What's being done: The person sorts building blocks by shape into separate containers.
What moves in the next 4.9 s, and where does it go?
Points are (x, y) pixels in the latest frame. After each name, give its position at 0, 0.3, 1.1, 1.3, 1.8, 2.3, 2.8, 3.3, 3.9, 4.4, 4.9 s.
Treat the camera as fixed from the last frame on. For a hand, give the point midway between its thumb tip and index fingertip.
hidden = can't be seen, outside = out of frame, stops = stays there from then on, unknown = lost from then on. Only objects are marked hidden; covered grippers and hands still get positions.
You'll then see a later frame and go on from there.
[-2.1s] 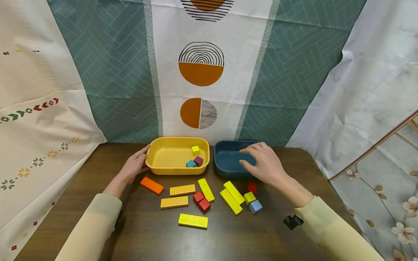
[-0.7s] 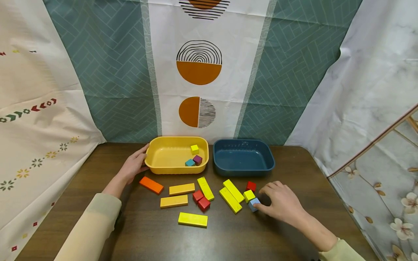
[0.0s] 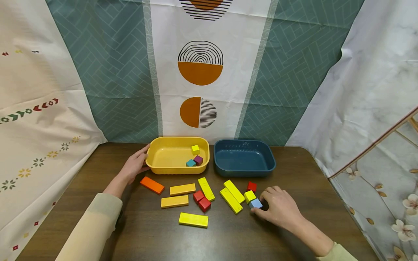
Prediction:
light blue cube: (255, 204) (256, 204) (256, 202) (256, 200) (258, 195) (253, 183) (245, 171) (236, 161) (227, 151) (217, 146) (211, 143)
right hand: (255, 208) (256, 209) (257, 206) (257, 204) (258, 198) (254, 186) (246, 174) (236, 163) (227, 153) (218, 147) (212, 144)

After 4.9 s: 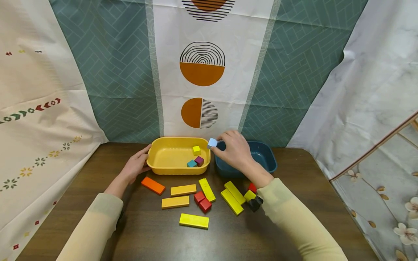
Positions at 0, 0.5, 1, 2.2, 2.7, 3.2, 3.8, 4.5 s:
light blue cube: (212, 144) (208, 143) (205, 145) (198, 165) stops
right hand: (213, 145) (208, 145) (204, 146) (205, 151) (213, 151) (222, 158) (233, 169) (245, 183)

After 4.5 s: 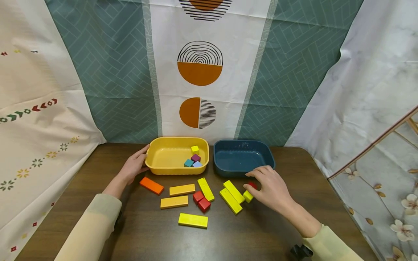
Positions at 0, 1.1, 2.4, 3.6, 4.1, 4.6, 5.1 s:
yellow cube: (248, 196) (248, 195) (249, 195) (246, 175) (239, 169) (234, 160) (225, 151)
right hand: (243, 182) (251, 199) (251, 199) (248, 179) (242, 173) (236, 163) (226, 154)

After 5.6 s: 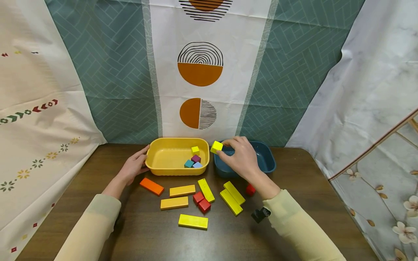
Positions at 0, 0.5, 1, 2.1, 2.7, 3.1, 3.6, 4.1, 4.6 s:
yellow cube: (216, 147) (209, 145) (203, 143) (196, 145) (195, 162) stops
right hand: (218, 150) (211, 147) (205, 145) (197, 147) (198, 147) (200, 146) (205, 147) (211, 148) (223, 154)

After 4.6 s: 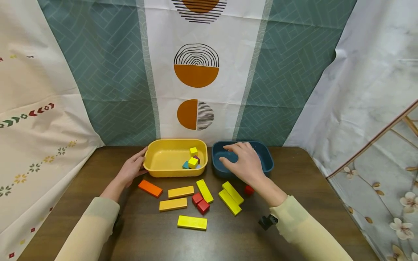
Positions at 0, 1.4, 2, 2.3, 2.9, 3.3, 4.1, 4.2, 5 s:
right hand: (220, 154) (265, 174) (263, 184) (257, 189) (252, 190) stops

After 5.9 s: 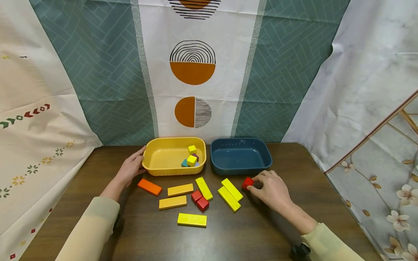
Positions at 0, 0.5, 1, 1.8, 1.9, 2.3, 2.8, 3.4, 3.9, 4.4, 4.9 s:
red cube: (248, 183) (244, 169) (233, 158) (220, 148) (219, 147) (215, 144) (208, 142) (201, 143) (198, 143) (197, 158) (197, 158)
right hand: (249, 186) (246, 172) (235, 160) (221, 150) (220, 149) (215, 145) (208, 143) (202, 144) (198, 145) (198, 144) (201, 142)

